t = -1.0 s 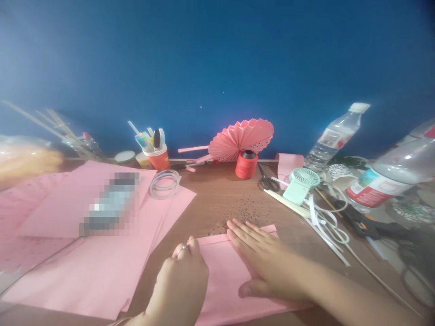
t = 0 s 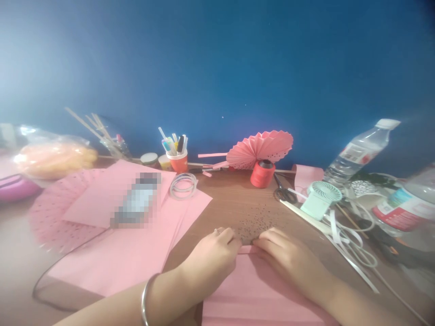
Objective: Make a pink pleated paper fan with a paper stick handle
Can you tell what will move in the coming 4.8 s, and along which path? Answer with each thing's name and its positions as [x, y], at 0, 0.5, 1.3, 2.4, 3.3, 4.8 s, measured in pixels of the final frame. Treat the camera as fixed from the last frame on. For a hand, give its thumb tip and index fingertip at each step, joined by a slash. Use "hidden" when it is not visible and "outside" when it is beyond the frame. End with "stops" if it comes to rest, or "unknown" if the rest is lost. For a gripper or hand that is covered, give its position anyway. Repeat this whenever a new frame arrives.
pink paper sheet with pleats: [253, 286] [256, 286] [266, 278] [263, 277] [264, 277] [268, 280]
left hand: [226, 253]/[233, 256] [231, 252]/[237, 256] [233, 249]/[240, 246] [227, 239]/[231, 243] [235, 254]/[241, 244] [246, 268]/[243, 239]
right hand: [262, 250]/[259, 254] [263, 252]/[256, 248] [267, 249]/[257, 240] [263, 243]/[253, 242] [262, 245]/[251, 244] [264, 245]/[261, 250]

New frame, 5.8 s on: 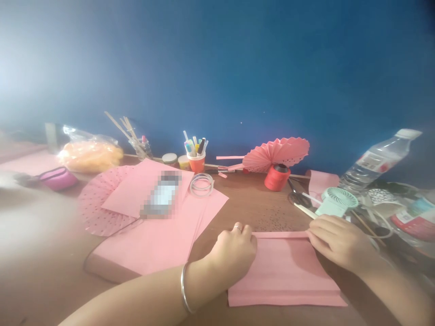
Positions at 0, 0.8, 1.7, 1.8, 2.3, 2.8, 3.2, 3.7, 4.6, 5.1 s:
pink paper sheet with pleats: [282, 266] [274, 267] [273, 268] [274, 269] [274, 273] [273, 275] [277, 279] [279, 281] [274, 276] [276, 275]
left hand: [243, 249]/[246, 246] [254, 239]/[254, 236] [255, 241]/[255, 236] [256, 241]/[255, 237] [256, 242]/[258, 239] [254, 244]/[257, 241] [257, 238]/[260, 242] [263, 253]/[264, 243] [254, 243]/[252, 251] [259, 245]/[255, 249]
right hand: [311, 234]/[312, 239] [276, 240]/[269, 238] [278, 242]/[270, 237] [277, 241]/[270, 239] [277, 243]/[273, 241] [280, 246]/[273, 241] [280, 247]/[273, 241] [279, 248]/[268, 240] [283, 245]/[278, 247] [285, 246]/[291, 257]

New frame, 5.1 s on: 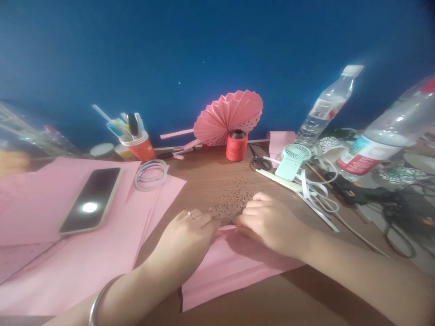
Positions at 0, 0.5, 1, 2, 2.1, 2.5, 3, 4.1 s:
pink paper sheet with pleats: [233, 257] [245, 252] [253, 249] [234, 242] [233, 242] [229, 235] [225, 252] [242, 227]
left hand: [214, 231]/[213, 235] [217, 229]/[221, 228] [215, 224]/[221, 223] [208, 217]/[212, 221] [205, 216]/[209, 221] [204, 212]/[207, 221] [215, 222]/[212, 244] [195, 211]/[190, 225]
right hand: [241, 223]/[249, 232] [245, 219]/[242, 229] [245, 215]/[240, 226] [250, 206]/[250, 216] [250, 204]/[251, 213] [255, 189]/[255, 194] [245, 197]/[243, 194] [262, 191]/[266, 196]

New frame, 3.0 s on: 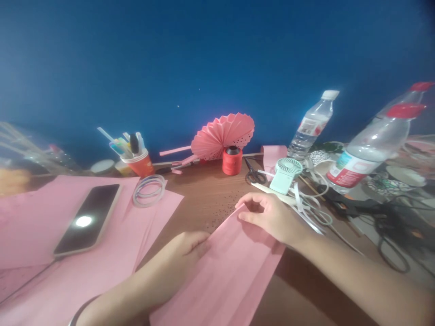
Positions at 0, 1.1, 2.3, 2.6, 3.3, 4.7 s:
pink paper sheet with pleats: [221, 272] [239, 243] [249, 277] [250, 285] [237, 249] [231, 270]
left hand: [211, 239]/[209, 263] [193, 228]/[188, 243] [211, 244]/[218, 246] [215, 246]/[220, 250] [195, 221]/[197, 226] [201, 247]/[207, 250]
right hand: [240, 213]/[238, 210] [258, 206]/[262, 210] [229, 238]/[228, 249] [230, 244]/[232, 255] [251, 213]/[248, 220] [238, 237]/[238, 242]

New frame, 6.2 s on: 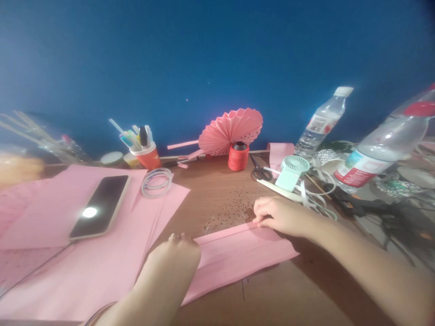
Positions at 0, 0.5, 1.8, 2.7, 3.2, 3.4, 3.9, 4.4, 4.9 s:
pink paper sheet with pleats: [230, 255] [234, 261] [227, 256] [229, 245] [231, 247] [230, 247] [225, 247] [231, 247] [231, 250]
left hand: [171, 257]/[184, 261] [202, 246]/[225, 231] [206, 241]/[209, 247] [203, 234]/[213, 234] [211, 242]/[208, 247] [208, 242]/[208, 249] [184, 250]/[189, 251] [211, 242]/[217, 235] [215, 245]/[218, 244]
right hand: [261, 220]/[265, 228] [254, 222]/[256, 232] [245, 224]/[246, 232] [245, 220]/[245, 224] [247, 234]/[246, 231] [245, 232]/[249, 234] [250, 232]/[251, 235] [249, 230]/[246, 234] [252, 230]/[247, 236]

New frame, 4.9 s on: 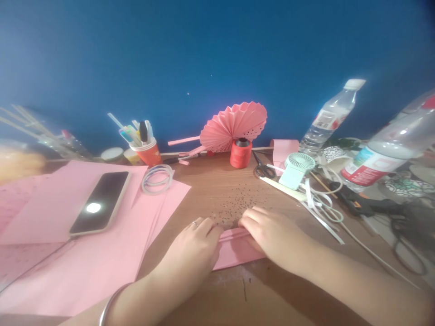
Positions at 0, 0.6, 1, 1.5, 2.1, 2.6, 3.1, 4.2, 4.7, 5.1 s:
pink paper sheet with pleats: [232, 248] [229, 259] [232, 262] [232, 268] [227, 248] [220, 262] [229, 266] [236, 224] [233, 222] [236, 219]
left hand: [215, 243]/[219, 242] [217, 244]/[224, 244] [225, 245]/[222, 258] [229, 249]/[226, 262] [214, 237]/[218, 247] [221, 235]/[218, 253] [242, 225]/[234, 240] [219, 218]/[216, 228] [205, 201]/[204, 191] [223, 212]/[225, 211]
right hand: [254, 228]/[249, 234] [247, 236]/[245, 241] [236, 243]/[242, 246] [234, 246]/[237, 254] [254, 224]/[253, 224] [244, 222]/[244, 223] [248, 220]/[251, 219] [263, 191]/[265, 197] [269, 195]/[266, 200] [268, 198]/[258, 202]

